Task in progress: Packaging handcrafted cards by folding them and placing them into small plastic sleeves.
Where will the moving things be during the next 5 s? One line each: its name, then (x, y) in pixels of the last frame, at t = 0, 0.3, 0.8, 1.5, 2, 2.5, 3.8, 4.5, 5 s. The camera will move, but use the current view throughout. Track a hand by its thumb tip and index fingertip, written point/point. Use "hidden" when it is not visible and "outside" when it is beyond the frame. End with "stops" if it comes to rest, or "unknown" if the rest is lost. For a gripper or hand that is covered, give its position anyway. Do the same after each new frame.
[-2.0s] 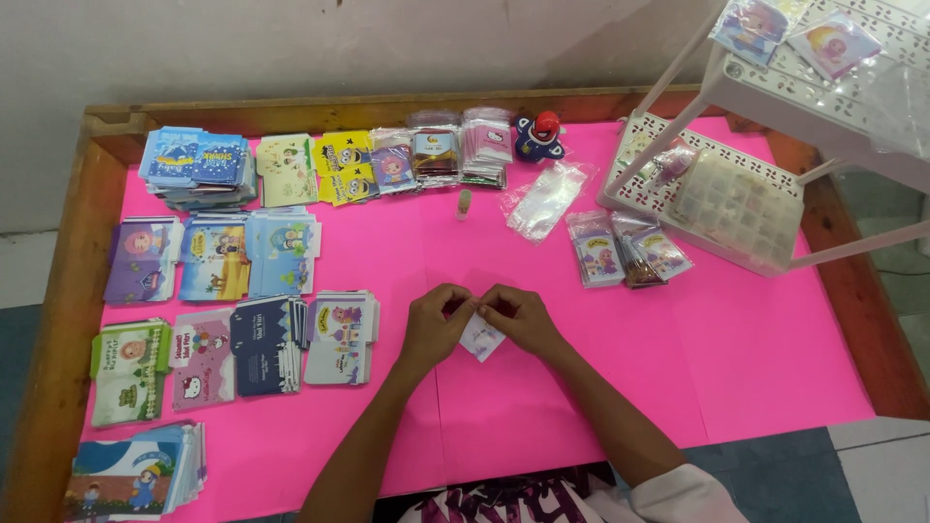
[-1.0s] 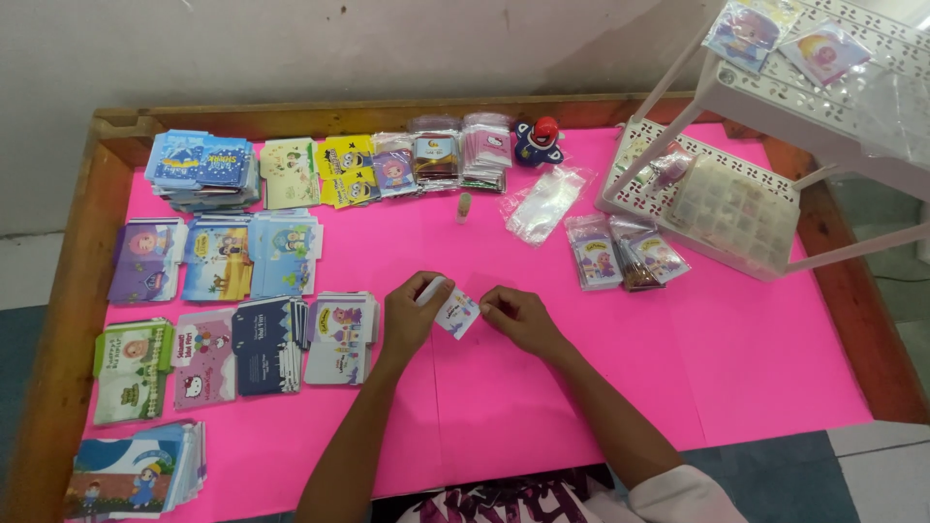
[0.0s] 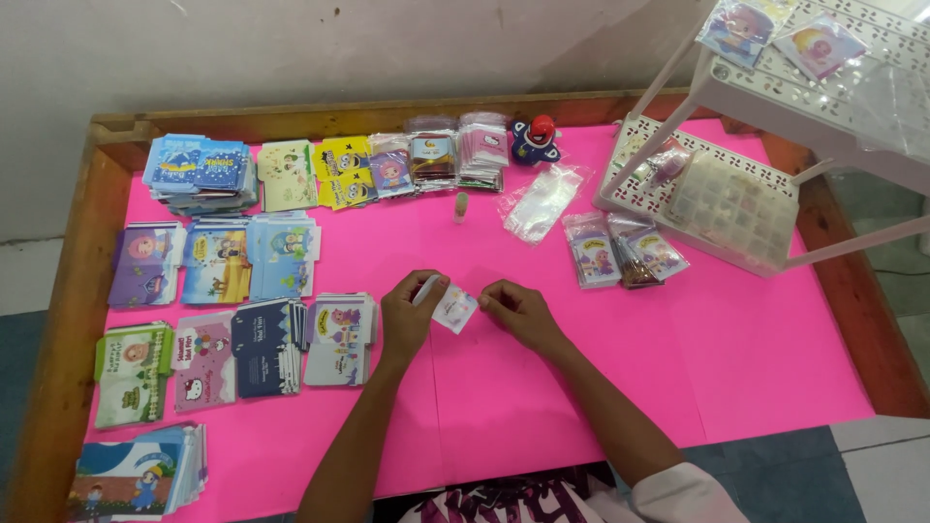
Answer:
small folded lilac cartoon card: (453, 308) (457, 309) (464, 309) (507, 326) (501, 327) (501, 327) (494, 285) (481, 288) (477, 284)
clear plastic sleeve: hidden hidden hidden (537, 212) (527, 231) (437, 277) (422, 270) (416, 265) (429, 276)
left hand: (444, 279)/(446, 280) (446, 279)/(448, 281) (453, 285)/(451, 276) (493, 318)/(495, 312) (471, 292)/(476, 285) (442, 279)/(433, 260) (429, 273)/(430, 270) (438, 274)/(431, 272) (454, 281)/(444, 271)
right hand: (481, 302)/(479, 304) (485, 302)/(482, 306) (484, 295)/(482, 298) (526, 240)/(527, 232) (521, 255)/(517, 250) (485, 303)/(484, 267) (503, 283)/(504, 269) (499, 288)/(505, 279) (490, 287)/(498, 281)

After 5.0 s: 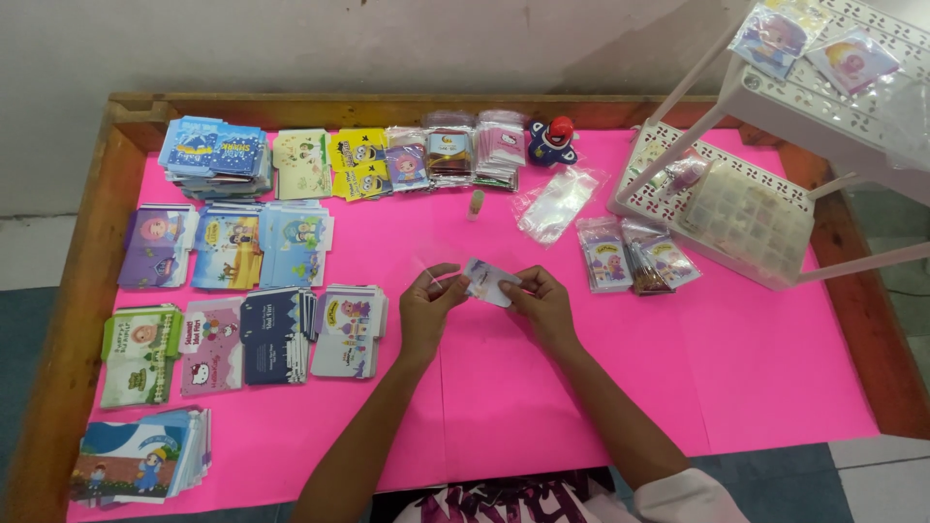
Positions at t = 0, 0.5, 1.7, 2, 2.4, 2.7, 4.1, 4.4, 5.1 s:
small folded lilac cartoon card: (491, 283) (469, 278) (488, 291) (490, 305) (489, 306) (490, 317) (608, 248) (614, 259) (605, 252)
clear plastic sleeve: (443, 273) (469, 278) (488, 288) (492, 302) (491, 303) (491, 312) (607, 245) (613, 256) (604, 249)
left hand: (468, 279)/(458, 268) (472, 281)/(456, 271) (469, 286)/(470, 279) (478, 292)/(480, 286) (478, 292)/(481, 288) (481, 297)/(483, 290) (480, 294)/(473, 276) stops
right hand: (503, 287)/(511, 282) (493, 294)/(495, 287) (515, 281)/(531, 261) (501, 293)/(510, 270) (497, 297)/(503, 276) (500, 292)/(498, 281) (620, 269)/(626, 260) (628, 274)/(625, 268) (602, 279)/(605, 269)

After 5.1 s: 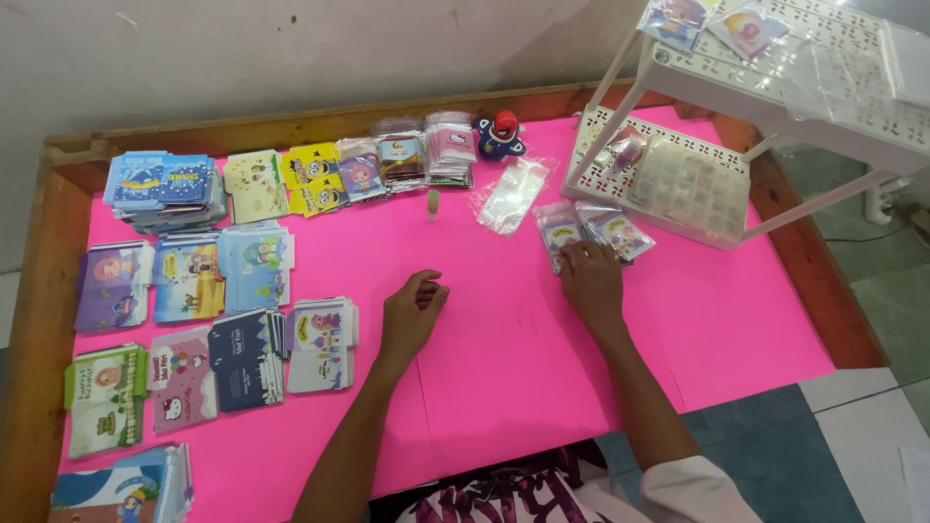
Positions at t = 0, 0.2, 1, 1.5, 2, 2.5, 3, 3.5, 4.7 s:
unfolded cartoon card with white back: (318, 347) (318, 347) (318, 347) (319, 339) (455, 339) (461, 275) (453, 291) stops
glue stick: (433, 205) (433, 205) (433, 205) (433, 205) (433, 205) (433, 205) (433, 205) (439, 214) (492, 273)
left hand: (444, 290)/(439, 276) (444, 291)/(442, 280) (350, 331)/(337, 327) (346, 324)/(340, 335) (456, 307)/(460, 300) (436, 289)/(408, 256) (429, 282)/(423, 257) (429, 281)/(435, 276) (435, 287)/(447, 280)
right hand: (563, 261)/(564, 251) (541, 257)/(541, 248) (467, 308)/(464, 296) (468, 309)/(464, 296) (493, 288)/(474, 288) (497, 276)/(502, 273) (475, 261)/(481, 254) (435, 240)/(434, 215) (479, 275)/(481, 266)

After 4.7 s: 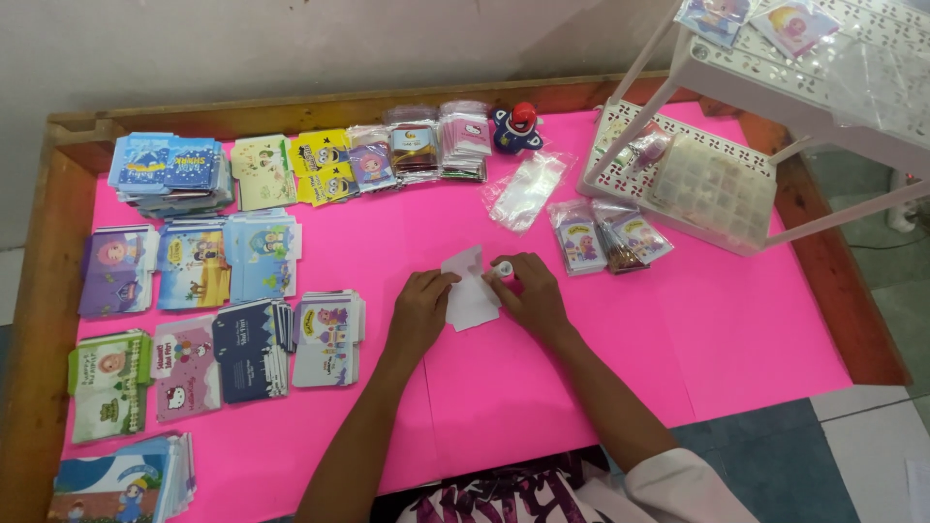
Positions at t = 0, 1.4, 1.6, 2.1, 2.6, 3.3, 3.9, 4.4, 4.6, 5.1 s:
glue stick: (504, 272) (477, 318) (500, 302) (506, 275) (501, 296) (482, 319) (508, 279) (505, 272) (506, 288) (487, 312)
right hand: (490, 274)/(494, 264) (458, 324)/(458, 312) (484, 305)/(489, 297) (489, 279)/(494, 269) (483, 303)/(491, 293) (463, 323)/(463, 314) (489, 283)/(495, 274) (488, 275)/(491, 264) (486, 294)/(494, 283) (469, 319)/(472, 309)

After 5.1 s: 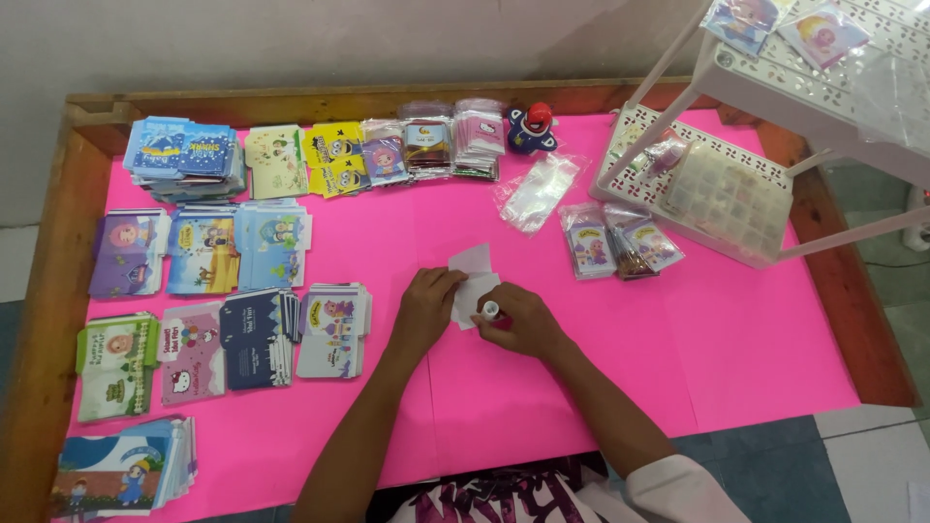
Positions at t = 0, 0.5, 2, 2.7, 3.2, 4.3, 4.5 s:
glue stick: (493, 312) (498, 308) (490, 314) (514, 281) (513, 277) (498, 314) (515, 290)
right hand: (475, 319)/(478, 309) (479, 313)/(482, 304) (472, 321)/(473, 310) (497, 285)/(501, 275) (498, 283)/(499, 269) (479, 321)/(480, 309) (500, 299)/(502, 286)

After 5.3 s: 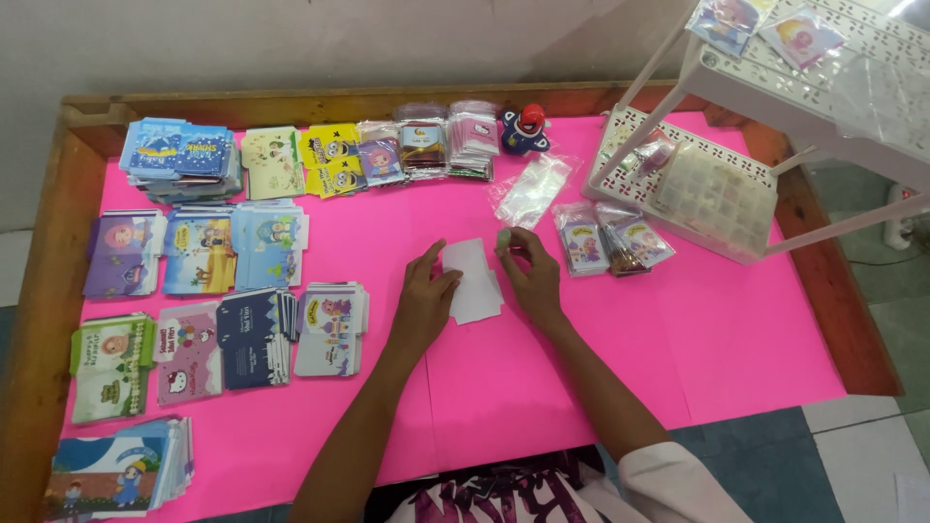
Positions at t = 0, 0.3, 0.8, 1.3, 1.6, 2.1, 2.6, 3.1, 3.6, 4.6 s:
glue stick: (506, 241) (486, 221) (469, 206) stops
left hand: (453, 279)/(458, 274) (468, 288)/(464, 277) (479, 323)/(478, 300) (474, 305)/(477, 298) (471, 307)/(477, 293) (456, 313)/(476, 283) (452, 315)/(473, 278) stops
right hand: (497, 250)/(506, 230) (477, 227)/(489, 211) (475, 228)/(492, 200) (494, 302)/(496, 296) (493, 304)/(498, 296) (495, 305)/(498, 293) (466, 318)/(470, 314) (457, 314)/(471, 308) (468, 312)/(480, 308) (498, 301)/(511, 298)

